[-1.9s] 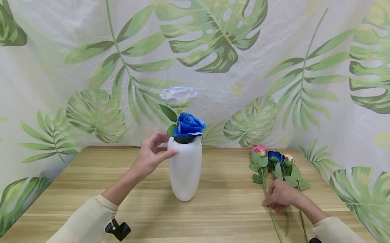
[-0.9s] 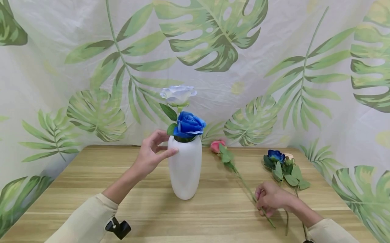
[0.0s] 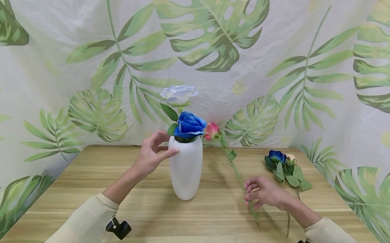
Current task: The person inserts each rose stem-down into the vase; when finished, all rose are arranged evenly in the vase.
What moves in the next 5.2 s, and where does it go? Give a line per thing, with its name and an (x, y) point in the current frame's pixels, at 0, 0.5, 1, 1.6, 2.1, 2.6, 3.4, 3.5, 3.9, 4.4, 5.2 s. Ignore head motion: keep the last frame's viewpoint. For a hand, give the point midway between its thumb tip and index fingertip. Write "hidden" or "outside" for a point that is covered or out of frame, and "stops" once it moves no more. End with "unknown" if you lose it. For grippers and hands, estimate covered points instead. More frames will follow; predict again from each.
pink rose: (225, 147) (227, 137) (225, 133) (229, 105) (231, 80) (228, 58) (227, 40) (226, 37) (225, 28) (228, 24) (209, 24)
right hand: (236, 192) (230, 186) (224, 182) (219, 176) (213, 160) (204, 148) (197, 136) (196, 134) (192, 128) (189, 120) (185, 121)

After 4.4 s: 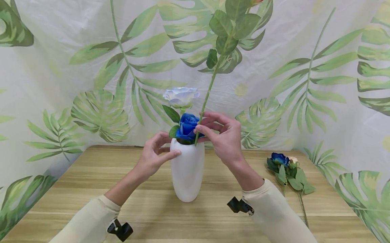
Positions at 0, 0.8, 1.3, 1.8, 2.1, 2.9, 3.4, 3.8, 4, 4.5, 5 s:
pink rose: (232, 26) (212, 25) (208, 26) (216, 40) (201, 37) (203, 77) (196, 103) (196, 108) (193, 112) (188, 114) (191, 118)
right hand: (192, 122) (187, 123) (187, 121) (187, 122) (188, 121) (188, 121) (190, 121) (191, 128) (194, 125) (190, 124) (190, 130)

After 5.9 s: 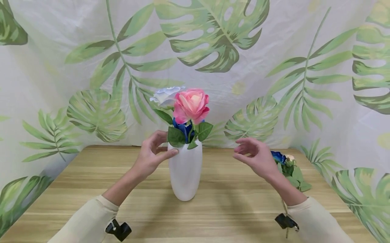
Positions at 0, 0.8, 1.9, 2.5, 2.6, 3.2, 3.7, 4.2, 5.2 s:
dark blue rose: (278, 159) (278, 159) (263, 164) (244, 158) (239, 157) (229, 144) (236, 129) (236, 119) (273, 98)
right hand: (227, 148) (269, 184) (261, 197) (251, 192) (249, 190) (239, 182) (235, 172) (229, 166) (225, 138)

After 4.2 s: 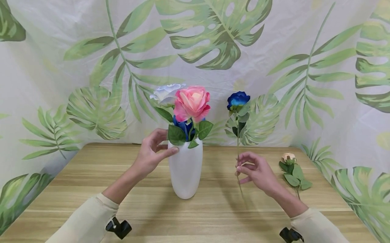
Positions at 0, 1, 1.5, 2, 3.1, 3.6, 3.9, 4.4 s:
dark blue rose: (238, 118) (276, 97) (296, 98) (297, 97) (250, 73) (243, 71) (229, 70) (221, 72)
right hand: (229, 164) (226, 137) (225, 124) (219, 118) (196, 123) (199, 117) stops

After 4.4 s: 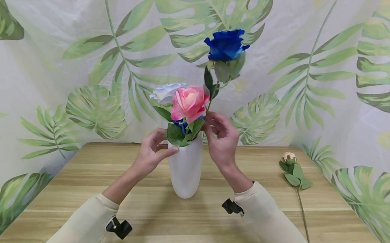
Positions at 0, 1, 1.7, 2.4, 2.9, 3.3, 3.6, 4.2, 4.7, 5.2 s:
dark blue rose: (222, 71) (223, 76) (221, 78) (219, 80) (224, 81) (226, 81) (223, 80) (215, 89) (216, 91) (210, 99)
right hand: (198, 118) (203, 109) (202, 108) (205, 107) (205, 101) (207, 101) (205, 101) (199, 113) (200, 113) (197, 122)

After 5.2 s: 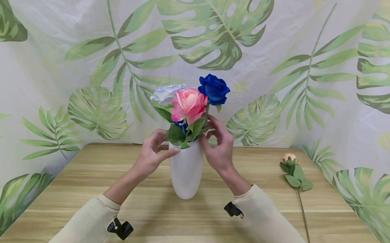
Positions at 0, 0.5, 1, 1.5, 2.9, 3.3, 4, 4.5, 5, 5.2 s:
dark blue rose: (211, 100) (209, 99) (209, 102) (207, 111) stops
peach rose: (295, 173) (295, 173) (295, 173) (295, 173) (295, 173) (295, 173) (295, 173) (295, 173) (292, 173) (286, 170)
right hand: (198, 123) (203, 108) (204, 110) (200, 119) (210, 131) (233, 155) (273, 184) (285, 203) (290, 207) (284, 206)

